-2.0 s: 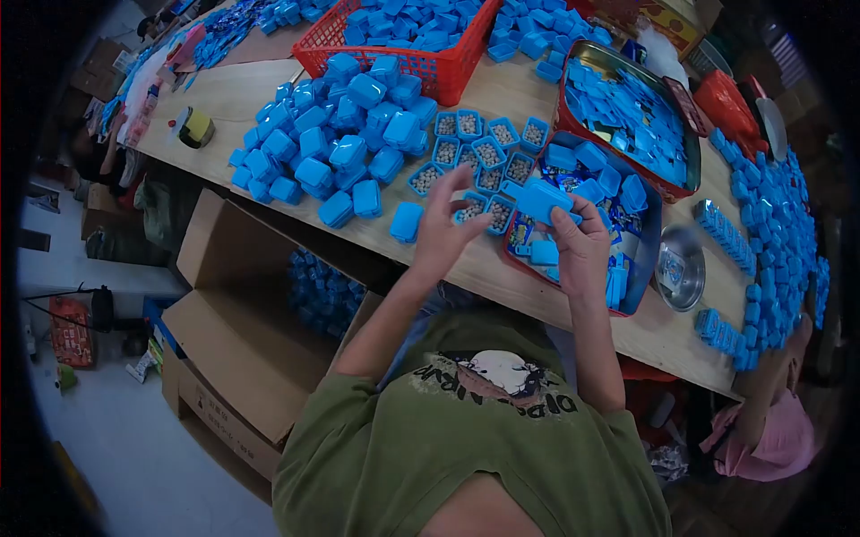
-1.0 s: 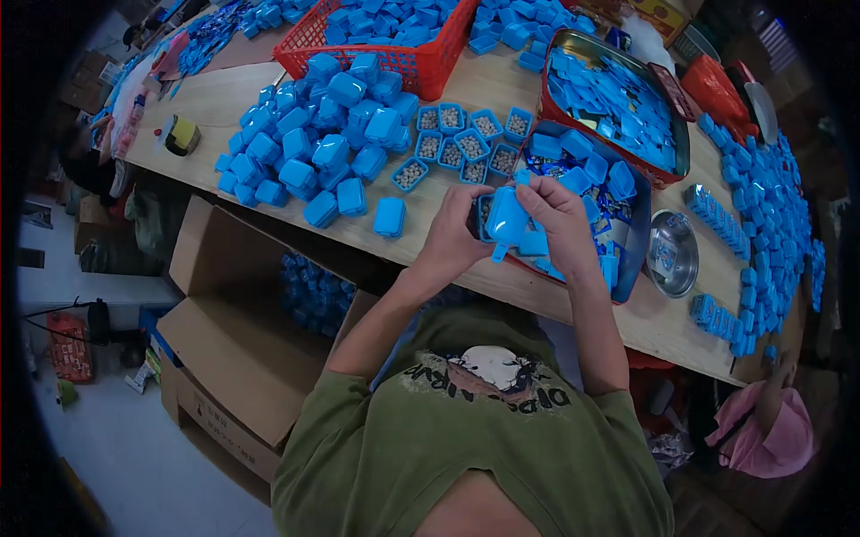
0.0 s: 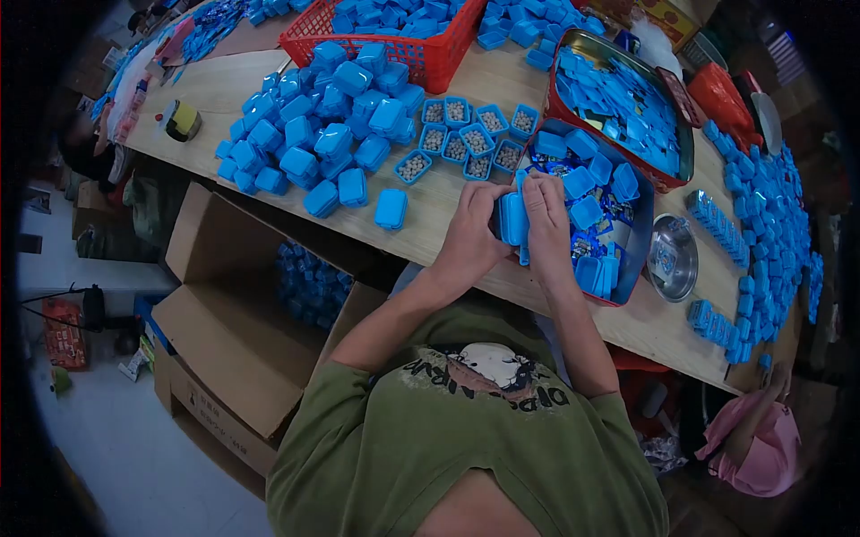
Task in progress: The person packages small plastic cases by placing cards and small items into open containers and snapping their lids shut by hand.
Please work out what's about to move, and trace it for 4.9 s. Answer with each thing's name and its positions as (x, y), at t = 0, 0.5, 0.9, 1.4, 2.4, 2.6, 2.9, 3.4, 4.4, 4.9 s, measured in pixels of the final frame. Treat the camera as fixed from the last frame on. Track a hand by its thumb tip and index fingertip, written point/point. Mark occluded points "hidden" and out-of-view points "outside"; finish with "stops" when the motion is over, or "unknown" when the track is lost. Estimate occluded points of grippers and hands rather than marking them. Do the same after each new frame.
blue plastic lid with tabs: (517, 219) (523, 218) (531, 222) (510, 211) (512, 213) (511, 205) (514, 206) (525, 228) (537, 234) (542, 243)
blue case base with white beads: (507, 220) (512, 219) (519, 222) (504, 217) (507, 221) (511, 218) (510, 218) (518, 237) (532, 245) (535, 249)
left hand: (509, 237)/(509, 186) (516, 245)/(512, 190) (515, 251)/(522, 191) (508, 207)/(501, 181) (505, 204)/(508, 183) (519, 225)/(514, 186) (525, 237)/(514, 187) (521, 257)/(543, 219) (532, 267)/(563, 233) (539, 279)/(579, 273)
right hand: (528, 183)/(520, 187) (535, 181)/(525, 184) (545, 184)/(544, 185) (530, 204)/(532, 189) (515, 235)/(526, 197) (516, 237)/(528, 197) (535, 224)/(537, 194) (535, 237)/(545, 224) (547, 244)/(545, 228) (552, 263)/(550, 231)

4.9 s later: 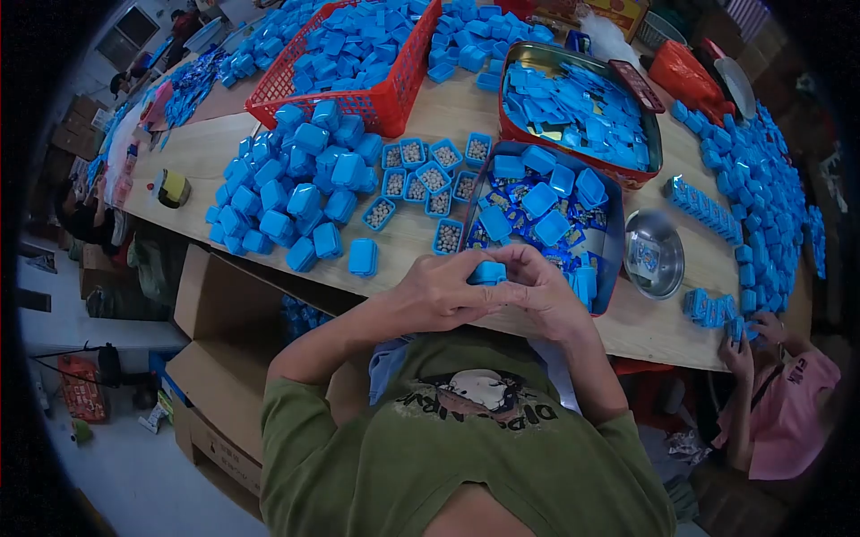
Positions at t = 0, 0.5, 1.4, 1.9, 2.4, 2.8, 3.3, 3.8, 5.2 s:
blue plastic lid with tabs: (489, 271) (490, 264) (472, 250) (480, 263) (477, 281) (413, 245) (409, 235) (404, 227) (479, 253)
blue case base with white beads: (484, 278) (486, 278) (461, 258) (474, 270) (474, 288) (411, 256) (409, 240) (406, 233) (466, 260)
left hand: (493, 307)/(525, 295) (494, 297)/(516, 260) (483, 286)/(481, 218) (491, 299)/(510, 271) (485, 318)/(504, 304) (429, 253)/(418, 222) (410, 224)/(395, 205) (411, 238)/(399, 200) (490, 286)/(487, 231)
right hand: (502, 289)/(500, 257) (496, 273)/(489, 252) (479, 266)/(483, 232) (498, 282)/(505, 264) (493, 299)/(488, 262) (485, 259)/(488, 243) (534, 241)/(534, 229) (527, 238)/(529, 229) (493, 261)/(494, 241)

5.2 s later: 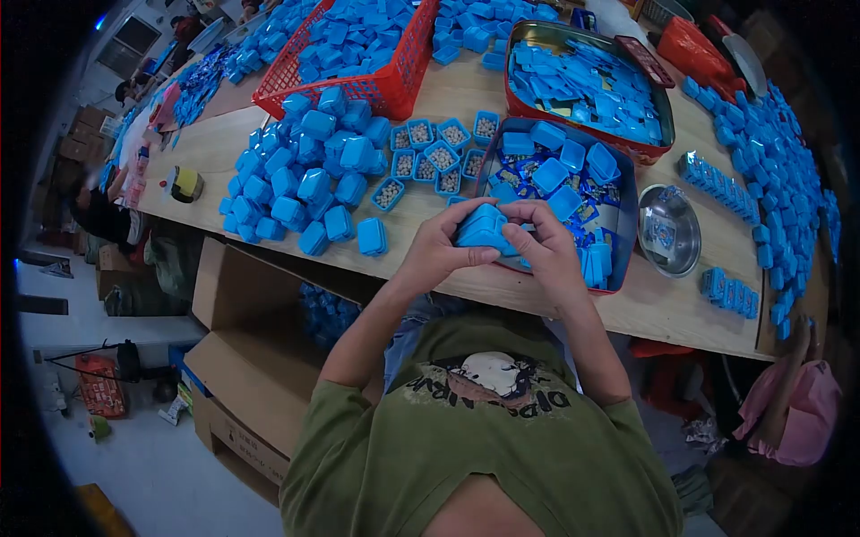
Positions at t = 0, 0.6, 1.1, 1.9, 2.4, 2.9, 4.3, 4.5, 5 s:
blue plastic lid with tabs: (486, 227) (489, 240) (489, 235) (489, 238) (493, 237) (497, 236) (493, 215) (498, 223) (476, 282)
blue case base with white beads: (474, 235) (478, 247) (480, 247) (483, 253) (483, 246) (489, 241) (480, 227) (477, 237) (468, 280)
left hand: (498, 260)/(495, 205) (503, 273)/(496, 215) (504, 264)/(492, 214) (504, 265)/(492, 217) (497, 261)/(490, 213) (484, 223)/(492, 206) (459, 213)/(470, 189) (448, 208)/(477, 208) (470, 238)/(497, 261)
right hand: (500, 234)/(502, 214) (499, 251)/(506, 240) (500, 254)/(507, 237) (507, 264)/(513, 260) (505, 249)/(515, 239) (506, 211)/(517, 187) (493, 237)/(507, 204) (509, 248)/(510, 202) (494, 298)/(468, 261)

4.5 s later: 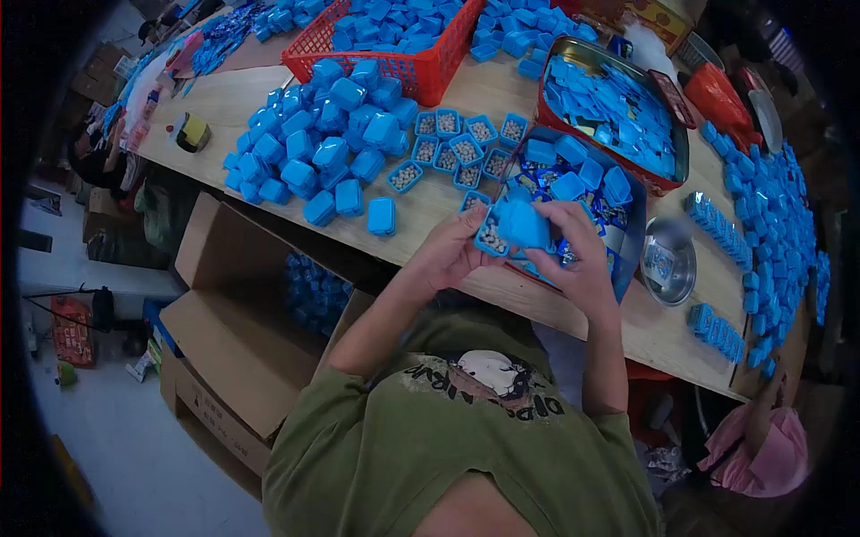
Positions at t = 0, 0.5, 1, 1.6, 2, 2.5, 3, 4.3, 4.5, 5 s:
blue plastic lid with tabs: (524, 224) (491, 278) (496, 273) (498, 274) (495, 236) (505, 234) (504, 232) (500, 240) (505, 246) (517, 244)
blue case base with white beads: (493, 235) (476, 276) (477, 277) (490, 280) (485, 244) (491, 242) (487, 234) (494, 249) (497, 253) (508, 248)
left hand: (474, 201)/(499, 206) (492, 234)/(511, 261) (483, 229)/(510, 261) (497, 244)/(520, 258) (483, 217)/(505, 215) (490, 216)/(502, 213) (504, 235)/(492, 210) (506, 241)/(499, 206) (517, 259)/(509, 209) (519, 280)/(547, 262)
right hand: (531, 250)/(541, 206) (507, 296)/(491, 256) (511, 293)/(498, 254) (513, 285)/(499, 242) (501, 263)/(502, 219) (514, 257)/(512, 220) (508, 270)/(512, 228) (519, 247)/(531, 210) (517, 243)/(521, 225) (530, 264)/(535, 241)

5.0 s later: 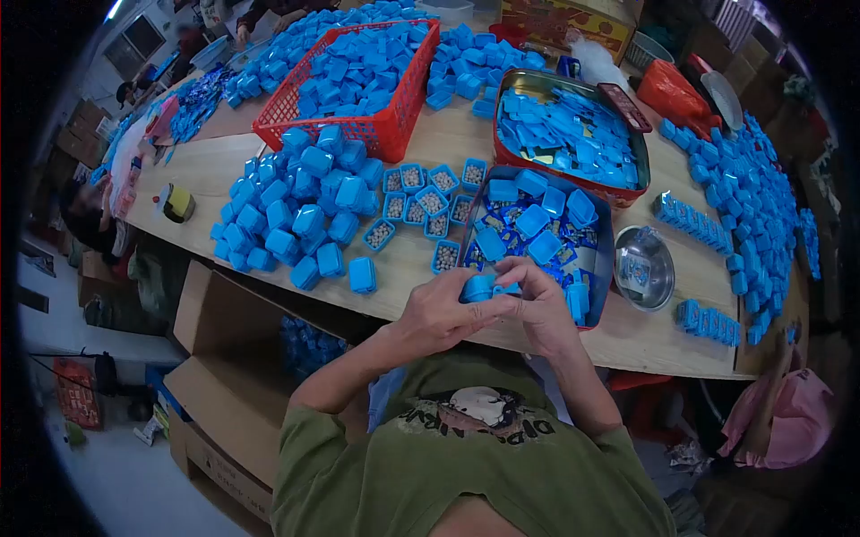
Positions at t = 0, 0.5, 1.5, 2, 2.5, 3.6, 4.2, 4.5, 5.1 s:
blue plastic lid with tabs: (482, 286) (486, 295) (473, 265) (478, 298) (483, 303) (483, 300) (458, 285) (408, 262) (399, 257)
blue case base with white beads: (474, 291) (480, 304) (462, 270) (474, 308) (480, 310) (481, 308) (451, 293) (407, 272) (399, 262)
left hand: (490, 318)/(510, 298) (488, 327)/(506, 315) (480, 291)/(473, 235) (491, 323)/(496, 276) (479, 335)/(516, 331) (488, 327)/(519, 324) (471, 305)/(472, 268) (418, 272)/(406, 250) (382, 243)/(369, 223)
right hand: (497, 303)/(499, 280) (494, 313)/(483, 282) (491, 273)/(497, 259) (505, 302)/(505, 275) (497, 322)/(485, 290) (501, 321)/(490, 289) (484, 288)/(479, 271) (500, 278)/(501, 256) (534, 246)/(538, 238)

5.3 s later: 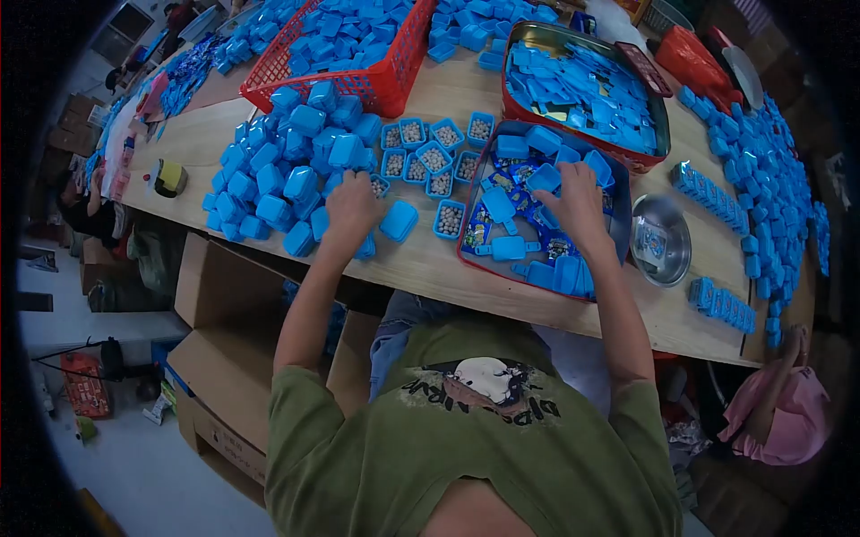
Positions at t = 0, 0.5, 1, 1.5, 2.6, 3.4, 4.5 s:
blue case base with white beads: (378, 185) (451, 213) (466, 236) (465, 244) (465, 240) (463, 239) (462, 247)
empty blue plastic insert tray: (543, 180) (540, 182) (484, 232) (480, 242) (465, 236) (464, 233) (463, 241)
small dark blue printed packet: hidden hidden hidden hidden (518, 172) (533, 167) (465, 238)
left hand: (377, 203)/(365, 184) (454, 235)/(448, 189) (458, 229)/(476, 204) (460, 227)/(475, 207) (449, 218)/(474, 207) (440, 218)/(470, 206) (442, 226)/(470, 204)
right hand: (542, 191)/(557, 172) (533, 205)/(543, 163) (500, 267)/(474, 208) (498, 277)/(475, 220) (530, 181)/(518, 163) (525, 169)/(533, 159) (470, 245)/(472, 233)

